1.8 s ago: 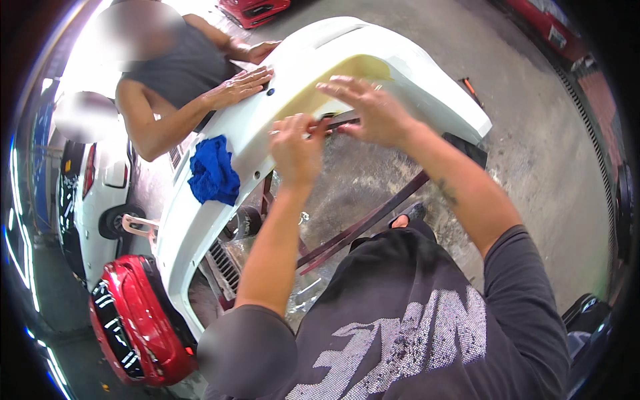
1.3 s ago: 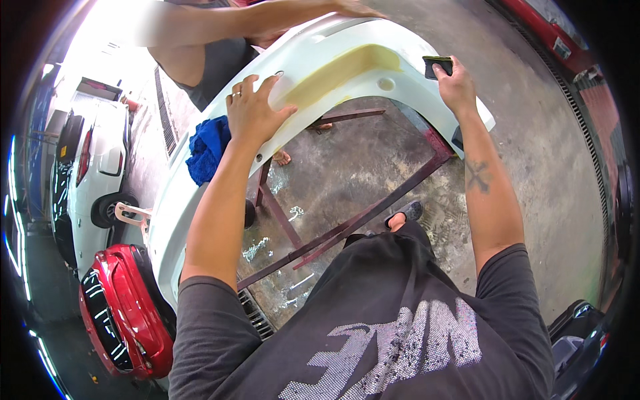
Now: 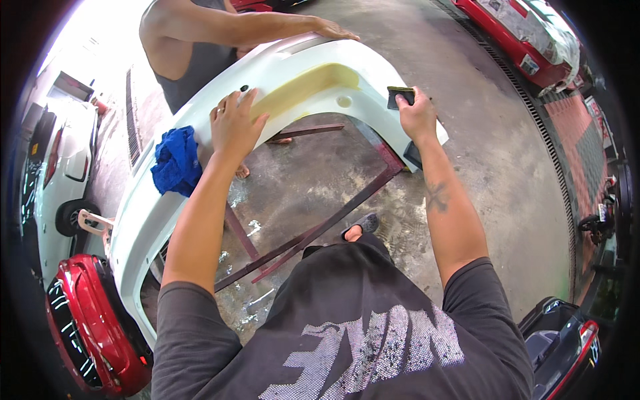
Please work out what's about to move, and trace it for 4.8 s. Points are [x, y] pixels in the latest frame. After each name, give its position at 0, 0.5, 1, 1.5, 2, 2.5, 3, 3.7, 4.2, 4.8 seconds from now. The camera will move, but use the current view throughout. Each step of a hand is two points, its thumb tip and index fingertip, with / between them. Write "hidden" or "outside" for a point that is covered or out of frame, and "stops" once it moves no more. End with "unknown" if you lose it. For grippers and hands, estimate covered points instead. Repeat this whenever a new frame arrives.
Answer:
blue cloth: [176, 161] [176, 161] [176, 161] [176, 161] [178, 149] [331, 66] [286, 70] [286, 72] [288, 76] [287, 77]
black and yellow sanding block with sandpaper: [401, 97] [410, 106] [434, 100] [432, 103] [436, 108] [440, 98] [373, 81] [350, 72] [375, 86] [374, 82]
left hand: [263, 115]/[254, 90] [373, 89]/[343, 73] [393, 99]/[366, 84] [255, 124]/[230, 109] [194, 147]/[165, 142] [334, 72]/[327, 59] [300, 58]/[282, 51] [296, 56]/[282, 55] [297, 54]/[288, 51] [293, 53]/[279, 55]
right hand: [399, 96]/[408, 91] [408, 103]/[412, 101] [434, 98]/[428, 92] [435, 105]/[432, 99] [434, 108]/[436, 102] [437, 96]/[436, 89] [367, 83]/[378, 77] [342, 76]/[356, 71] [359, 85]/[373, 82] [359, 79]/[374, 77]

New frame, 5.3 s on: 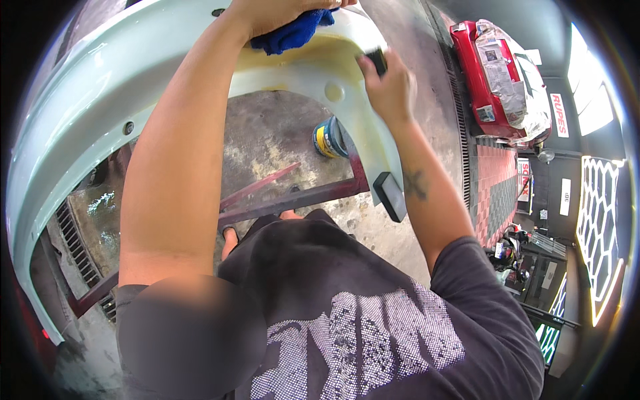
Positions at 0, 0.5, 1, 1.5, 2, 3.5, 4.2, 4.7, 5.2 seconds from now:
blue cloth: [292, 31] [291, 32] [293, 25] [285, 29] [298, 26] [296, 24] [288, 19] [284, 18] [290, 21]
black and yellow sanding block with sandpaper: [374, 63] [372, 57] [385, 88] [363, 59] [378, 87] [383, 93] [377, 88] [364, 74] [367, 75]
left hand: [331, 3]/outside [336, 4]/outside outside outside [330, 1]/outside [332, 0]/outside outside outside outside
right hand: [361, 59]/[377, 64] [358, 52]/[376, 58] [369, 72]/[384, 77] [351, 64]/[372, 67] [360, 87]/[383, 92] [364, 87]/[380, 95] [360, 88]/[383, 96] [352, 78]/[375, 85] [356, 78]/[378, 87]

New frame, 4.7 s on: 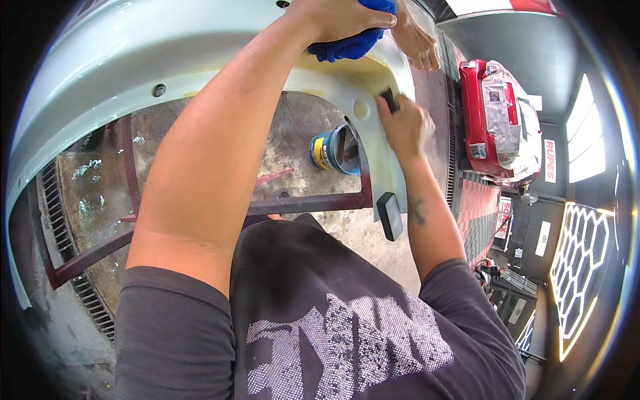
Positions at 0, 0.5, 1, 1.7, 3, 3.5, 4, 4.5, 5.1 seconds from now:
blue cloth: [351, 37] [354, 41] [353, 36] [361, 33] [366, 36] [400, 73] [351, 68] [215, 8] [215, 8]
black and yellow sanding block with sandpaper: [388, 101] [391, 102] [402, 103] [386, 58] [377, 61] [412, 136] [412, 137] [410, 134] [411, 132]
left hand: [385, 18]/[363, 3] [390, 22]/[366, 8] [391, 17]/[378, 9] [385, 23]/[363, 6] [387, 27]/[358, 12] [371, 76]/[391, 66] [313, 84]/[332, 72] [321, 52]/[342, 17] [381, 101]/[404, 82]
right hand: [377, 101]/[395, 113] [381, 103]/[398, 115] [383, 101]/[404, 116] [371, 63]/[402, 68] [365, 66]/[394, 66] [409, 128]/[409, 147] [406, 131]/[406, 145] [406, 128]/[403, 136] [407, 127]/[403, 135]

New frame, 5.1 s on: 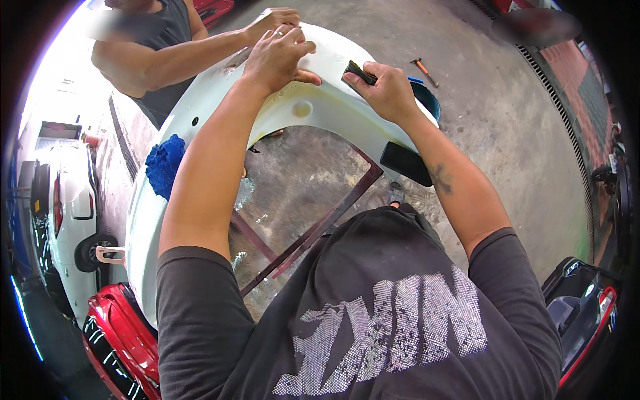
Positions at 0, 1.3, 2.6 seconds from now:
black and yellow sanding block with sandpaper: [359, 75] [368, 72] [490, 133]
left hand: [315, 83]/[312, 51] [265, 91]/[257, 74] [263, 95]/[260, 73]
right hand: [344, 79]/[361, 83] [361, 66]/[367, 68] [490, 137]/[490, 137]

